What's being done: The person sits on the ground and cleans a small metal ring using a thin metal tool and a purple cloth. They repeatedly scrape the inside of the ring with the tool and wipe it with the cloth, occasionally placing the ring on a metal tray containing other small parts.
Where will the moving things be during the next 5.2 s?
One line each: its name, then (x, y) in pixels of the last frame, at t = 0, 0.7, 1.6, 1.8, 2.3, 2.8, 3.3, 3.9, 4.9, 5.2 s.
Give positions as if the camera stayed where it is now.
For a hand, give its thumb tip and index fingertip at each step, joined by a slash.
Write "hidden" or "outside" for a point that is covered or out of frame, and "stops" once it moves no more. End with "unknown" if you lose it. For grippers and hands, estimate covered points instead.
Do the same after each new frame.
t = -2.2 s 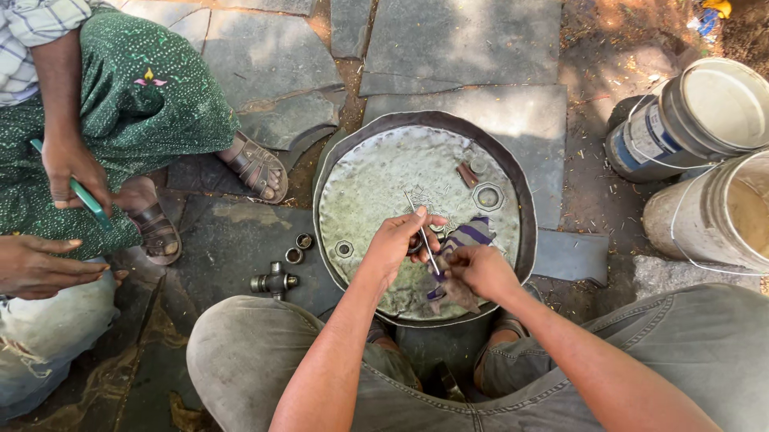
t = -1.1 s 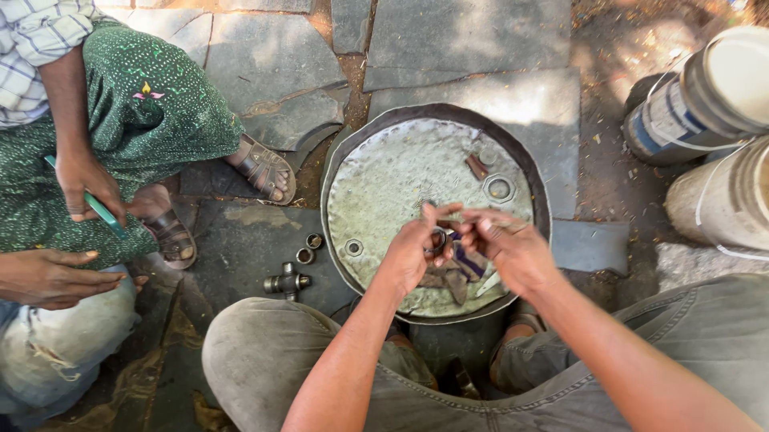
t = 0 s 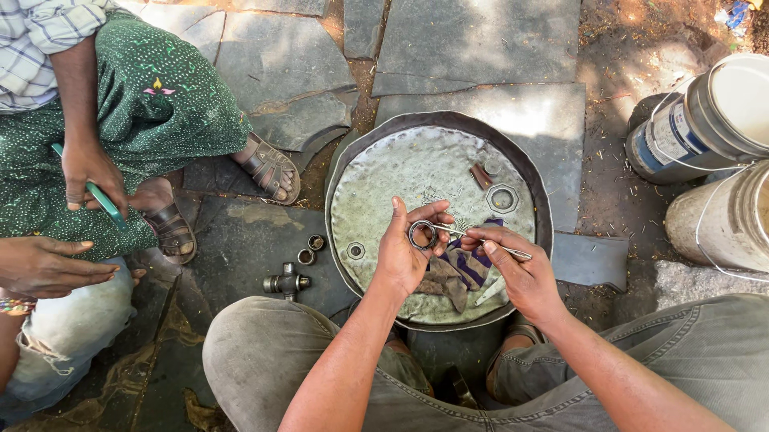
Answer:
small metal ring: (422, 234) (419, 238) (430, 254) (434, 259) (442, 260) (432, 245) (429, 239) (433, 242) (421, 231) (418, 232)
thin metal tool: (481, 241) (476, 241) (484, 236) (486, 236) (484, 259) (484, 252) (491, 238) (487, 237) (472, 248) (470, 251)
left hand: (394, 199)/(445, 208) (384, 201)/(441, 223) (411, 206)/(459, 205) (421, 209)/(461, 209) (433, 214)/(463, 225) (426, 221)/(433, 228) (426, 218)/(443, 221) (434, 218)/(456, 220) (405, 209)/(429, 206) (397, 207)/(422, 213)
right hand: (487, 246)/(470, 236) (485, 246)/(465, 237) (495, 231)/(477, 230) (494, 234)/(476, 234) (475, 265)/(463, 259) (485, 257)/(473, 246) (496, 238)/(486, 234) (494, 231)/(485, 233) (483, 246)/(467, 242) (481, 252)/(461, 245)

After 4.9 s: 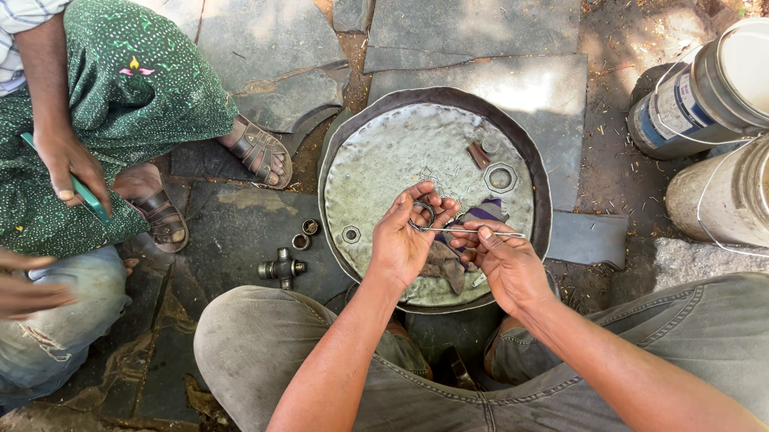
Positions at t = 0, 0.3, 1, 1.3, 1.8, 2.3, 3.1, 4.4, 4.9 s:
small metal ring: (421, 215) (417, 216) (416, 217) (421, 215) (422, 217) (418, 214) (433, 230) (442, 242) (441, 245)
thin metal tool: (473, 232) (471, 235) (469, 242) (468, 244) (466, 249) (489, 229) (452, 235) (474, 233) (470, 236)
left hand: (404, 193)/(428, 189) (395, 191)/(421, 196) (389, 190)/(413, 206) (394, 190)/(418, 203) (390, 190)/(420, 205) (387, 189)/(425, 194) (443, 209)/(451, 211) (473, 252)/(459, 249) (471, 253)/(457, 251)
right hand: (484, 230)/(468, 226) (482, 236)/(462, 228) (476, 247)/(457, 233) (473, 252)/(455, 238) (466, 256)/(453, 239) (490, 236)/(476, 217) (486, 229)/(474, 215) (498, 213)/(488, 212) (500, 213)/(499, 213)

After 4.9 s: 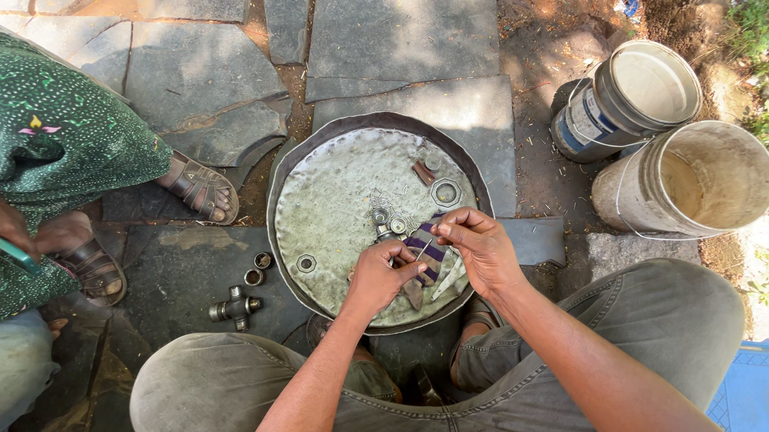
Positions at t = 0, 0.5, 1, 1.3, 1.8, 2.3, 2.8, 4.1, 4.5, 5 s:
small metal ring: (395, 262) hidden hidden hidden hidden hidden (359, 251) hidden hidden (393, 229)
thin metal tool: (422, 251) (418, 250) (410, 251) (387, 248) (369, 236) (372, 234) (368, 243) hidden hidden (422, 273)
purple striped cloth: (423, 254) (423, 254) (423, 254) (423, 254) (410, 257) (412, 254) (429, 237) (605, 176) (545, 174) (496, 181)
left hand: (425, 268)/(411, 267) (420, 265)/(408, 263) (413, 260)/(403, 257) (393, 242)/(385, 244) (376, 223)/(370, 228) (377, 220)/(374, 225) (357, 224)/(371, 226) (413, 285)/(412, 287) (422, 282)/(421, 285) (386, 192)/(410, 207)
right hand: (447, 226)/(446, 226) (462, 210)/(453, 217) (641, 143)/(685, 116) (594, 152)/(600, 128) (421, 286)/(418, 258) (423, 274)/(424, 274) (451, 235)/(455, 210) (559, 176)/(589, 153) (529, 183)/(555, 159) (504, 175)/(520, 150)

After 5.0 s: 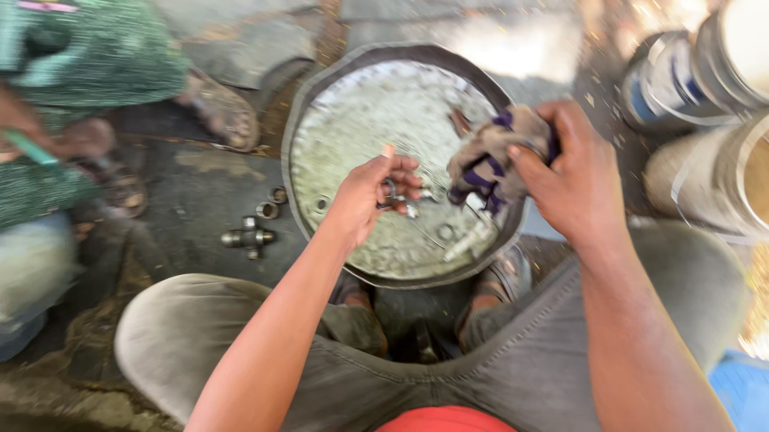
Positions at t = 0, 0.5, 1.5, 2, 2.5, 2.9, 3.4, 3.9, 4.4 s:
small metal ring: (387, 193) (338, 198) (440, 171) (462, 153) (467, 151) (435, 191) (432, 184) (435, 189) (392, 171)
purple striped cloth: (499, 158) (399, 188) (414, 202) (387, 178) (355, 190) (378, 164) (389, 193) (392, 208) (376, 200)
left hand: (384, 152)/(410, 172) (277, 158)/(349, 144) (428, 233)/(422, 205) (369, 170)/(378, 164) (355, 169)/(371, 158) (406, 204)/(406, 184) (407, 200)/(410, 190) (408, 204)/(406, 185) (379, 176)/(396, 183)
right hand: (513, 150)/(537, 123) (441, 186)/(445, 168) (451, 176)/(442, 173) (472, 161)/(463, 157) (476, 154)/(468, 142) (434, 194)/(431, 186) (439, 193)/(433, 182) (446, 186)/(433, 181) (415, 222)/(425, 177)

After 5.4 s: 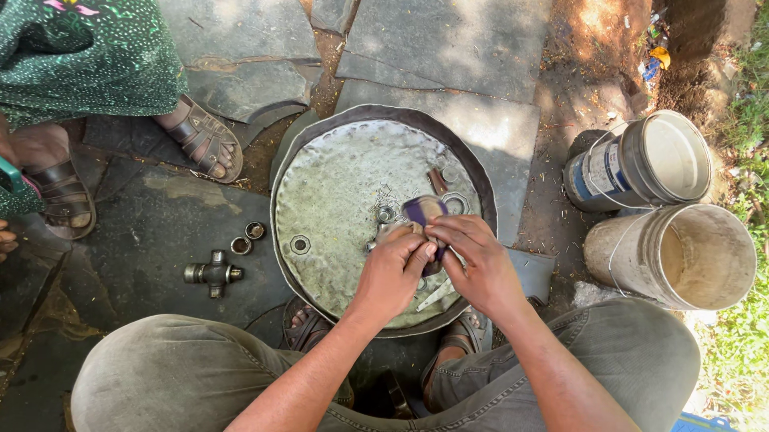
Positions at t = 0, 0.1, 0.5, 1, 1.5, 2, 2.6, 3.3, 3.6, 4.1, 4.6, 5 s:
small metal ring: (429, 244) (432, 246) (422, 231) (435, 240) (436, 248) (438, 248) (429, 243) (436, 244) (430, 243) (390, 223) (364, 211) (367, 210)
purple striped cloth: (424, 224) (424, 223) (440, 230) (421, 251) (433, 228) (420, 234) (449, 240) (433, 256) (446, 232) (430, 253) (404, 230) (411, 221)
left hand: (431, 247)/(425, 252) (431, 250)/(426, 254) (413, 229)/(423, 246) (431, 250)/(430, 254) (441, 264)/(431, 259) (437, 269)/(433, 254) (420, 236)/(422, 255) (422, 236)/(422, 234) (442, 256)/(435, 223) (381, 207)/(413, 218) (343, 192)/(378, 210) (341, 191)/(383, 205)
right hand: (440, 254)/(431, 231) (437, 251)/(433, 232) (471, 225)/(471, 208) (445, 246)/(441, 232) (444, 252)/(440, 232) (442, 252)/(438, 233) (481, 241)/(472, 225) (444, 257)/(446, 243) (439, 261)/(447, 247) (465, 244)/(470, 230) (429, 275)/(432, 265) (419, 264)/(428, 242)

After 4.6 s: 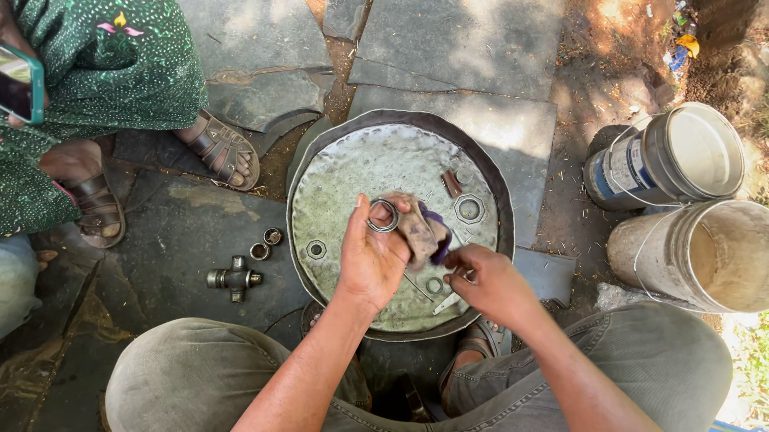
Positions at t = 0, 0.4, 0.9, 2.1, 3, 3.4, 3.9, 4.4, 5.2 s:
small metal ring: (381, 215) (384, 214) (367, 208) (436, 263) (435, 261) (423, 262) (416, 255) (418, 249) (424, 253)
purple striped cloth: (421, 233) (427, 223) (428, 237) (447, 266) (448, 289) (436, 284) (428, 278) (423, 272) (434, 276)
left hand: (360, 197)/(395, 214) (359, 196)/(399, 209) (343, 191)/(380, 207) (427, 237)/(451, 242) (426, 244)/(453, 253) (411, 240)/(437, 252) (402, 231)/(426, 244) (406, 228)/(425, 234) (390, 229)/(428, 221)
right hand: (448, 277)/(451, 267) (438, 266)/(447, 244) (489, 282)/(494, 269) (445, 273)/(447, 261) (444, 269)/(440, 257) (434, 281)/(431, 265) (437, 286)/(418, 266) (442, 295)/(426, 275) (430, 282)/(430, 270)

